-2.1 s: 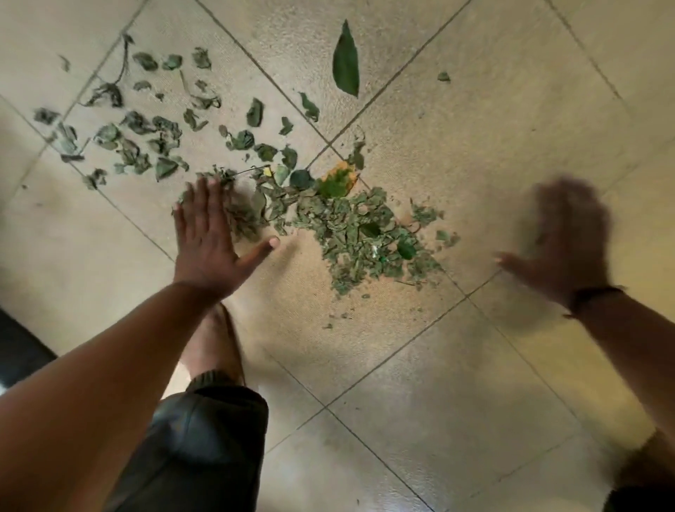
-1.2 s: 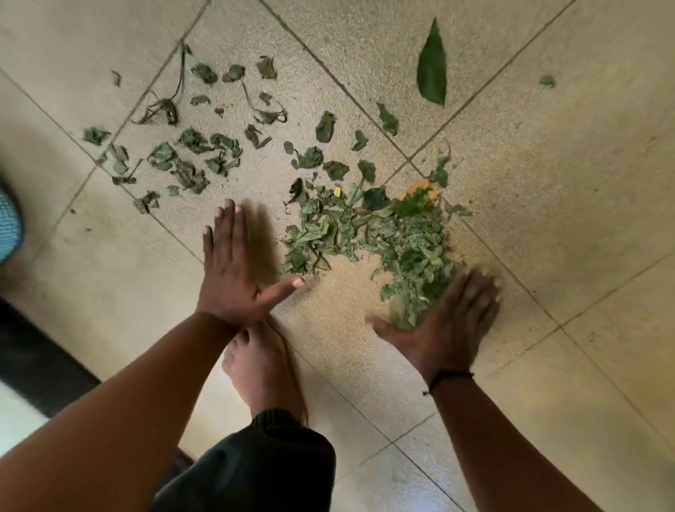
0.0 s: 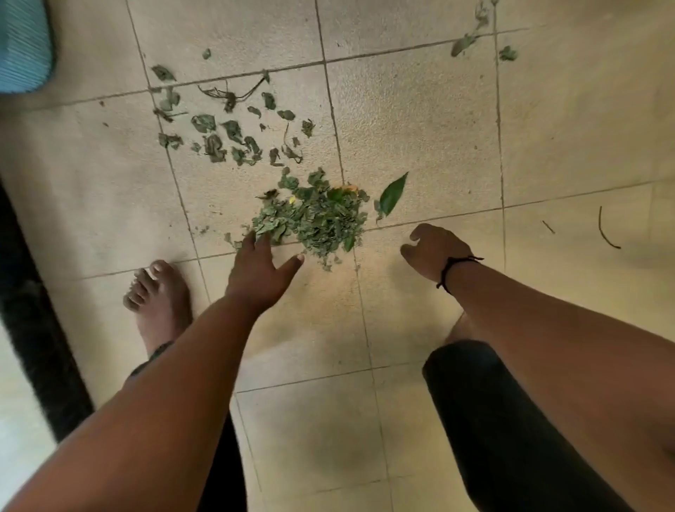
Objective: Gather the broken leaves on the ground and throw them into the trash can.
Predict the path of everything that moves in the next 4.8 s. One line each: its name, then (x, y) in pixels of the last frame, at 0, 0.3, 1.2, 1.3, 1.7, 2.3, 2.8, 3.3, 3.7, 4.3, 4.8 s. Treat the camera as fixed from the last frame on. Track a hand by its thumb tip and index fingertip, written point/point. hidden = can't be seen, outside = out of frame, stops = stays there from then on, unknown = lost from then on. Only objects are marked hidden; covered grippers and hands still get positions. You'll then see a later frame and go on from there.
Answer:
large pointed green leaf: (392, 194) (392, 194) (348, 249) (344, 253) (334, 252) (213, 270) (199, 280) (200, 276) (215, 268) hidden hidden
bunch of broken green and yellow leaves: (316, 214) (318, 217) (318, 217) (318, 217) (318, 217) (318, 217) (291, 221) (304, 231) (323, 222) (269, 289) (275, 284)
left hand: (301, 254)/(264, 229) (357, 276)/(329, 230) (233, 234)/(282, 247) (229, 230)/(277, 245) (220, 215)/(265, 226) (191, 200)/(186, 225) (204, 192)/(170, 229) (201, 183)/(259, 190) (179, 192)/(200, 194) (171, 256)/(169, 255) (141, 254)/(137, 253)
right hand: (405, 243)/(415, 233) (421, 210)/(416, 194) (353, 250)/(361, 241) (350, 246)/(361, 237) (337, 243)/(342, 244) (292, 180)/(288, 181) (315, 240)/(304, 186) (320, 230)/(304, 212) (321, 218)/(324, 207) (181, 282)/(140, 257) (191, 277)/(157, 258)

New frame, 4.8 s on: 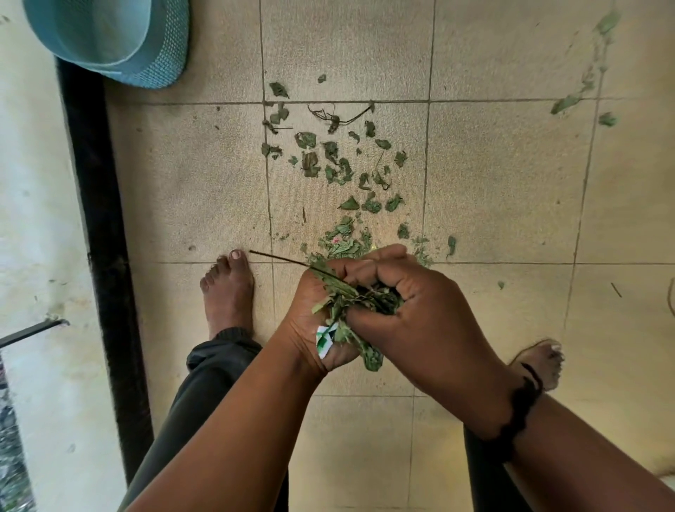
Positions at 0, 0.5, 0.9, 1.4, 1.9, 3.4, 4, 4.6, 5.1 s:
bunch of broken green and yellow leaves: (356, 304) (350, 283) (361, 276) (376, 277) outside outside outside hidden hidden
left hand: (223, 250)/(218, 247) (235, 267)/(230, 258) (231, 274)/(229, 262) (227, 282)/(226, 267) unknown
right hand: (345, 304)/(328, 285) (335, 293)/(331, 257) (371, 234)/(362, 224) (383, 242)/(380, 199) unknown

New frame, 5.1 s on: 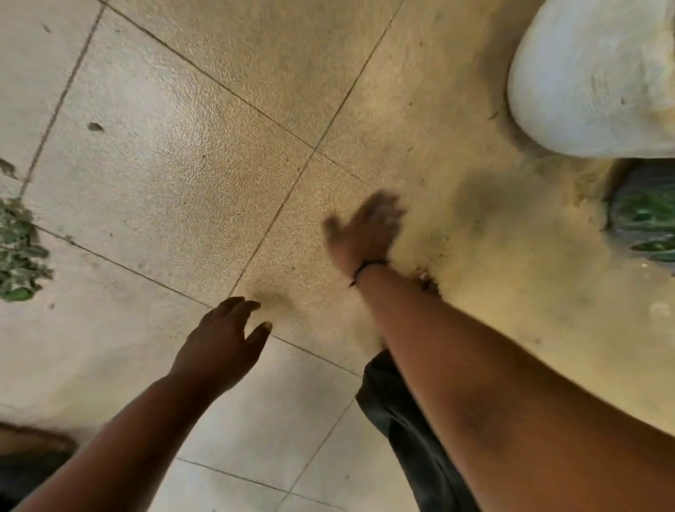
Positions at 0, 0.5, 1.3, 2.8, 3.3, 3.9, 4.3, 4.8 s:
bunch of dried green leaves and stems: (19, 248) (19, 248) (19, 248) outside outside outside outside outside
left hand: (269, 323)/(260, 303) (245, 281)/(221, 222) (161, 218)/(148, 183) outside outside outside outside outside
right hand: (331, 212)/(382, 193) (486, 235)/(514, 245) (308, 282)/(362, 253) outside outside outside outside outside

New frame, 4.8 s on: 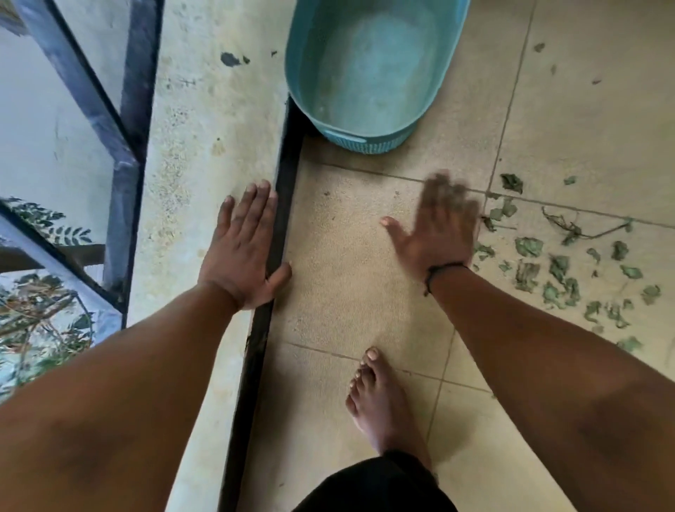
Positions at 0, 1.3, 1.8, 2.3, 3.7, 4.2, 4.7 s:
bunch of dried green leaves and stems: (564, 269) (564, 269) (564, 269) (661, 375) (658, 339) outside outside
left hand: (288, 258)/(268, 187) (391, 291)/(349, 232) (553, 434)/(495, 328) outside/(628, 325) (454, 369)/(481, 284) (460, 367)/(482, 283) (459, 371)/(483, 284)
right hand: (390, 216)/(437, 179) outside outside (640, 418)/outside (536, 384)/(564, 330) outside outside/(669, 383)

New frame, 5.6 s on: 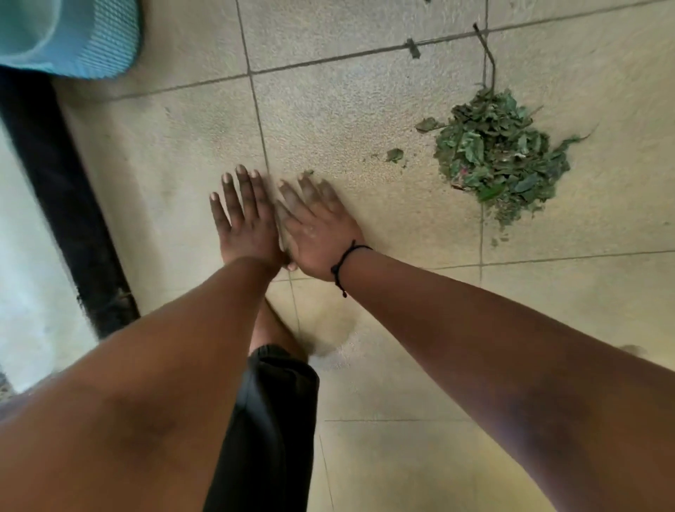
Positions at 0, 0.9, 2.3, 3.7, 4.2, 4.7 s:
bunch of dried green leaves and stems: (498, 153) (498, 153) (496, 135) outside hidden hidden
left hand: (297, 257)/(248, 173) outside/(623, 242) (608, 118)/outside outside unknown
right hand: (288, 237)/(279, 195) (643, 410)/(647, 349) (450, 184)/(485, 79) outside unknown

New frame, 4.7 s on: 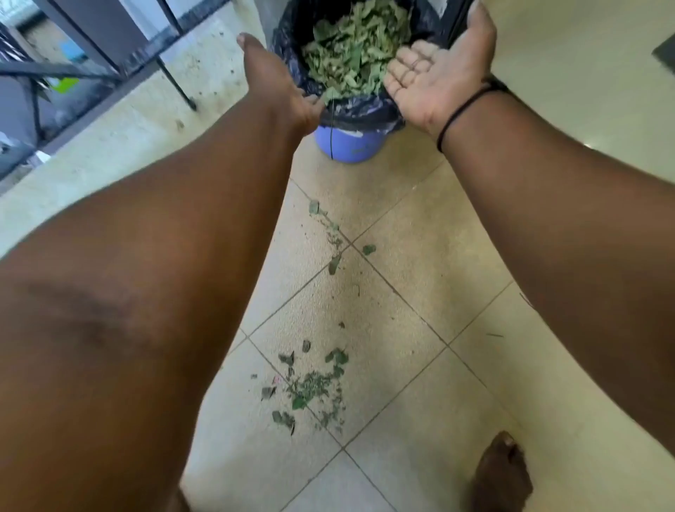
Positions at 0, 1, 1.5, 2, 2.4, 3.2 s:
left hand: (255, 36)/(300, 79) (264, 507)/(232, 460) (160, 507)/(149, 446) (81, 490)/(64, 426) (3, 438)/outside (13, 314)/outside
right hand: (464, 25)/(401, 59) (349, 493)/(346, 471) (260, 483)/(250, 435) (202, 408)/(222, 355) (76, 426)/(93, 375) (65, 377)/(67, 331)

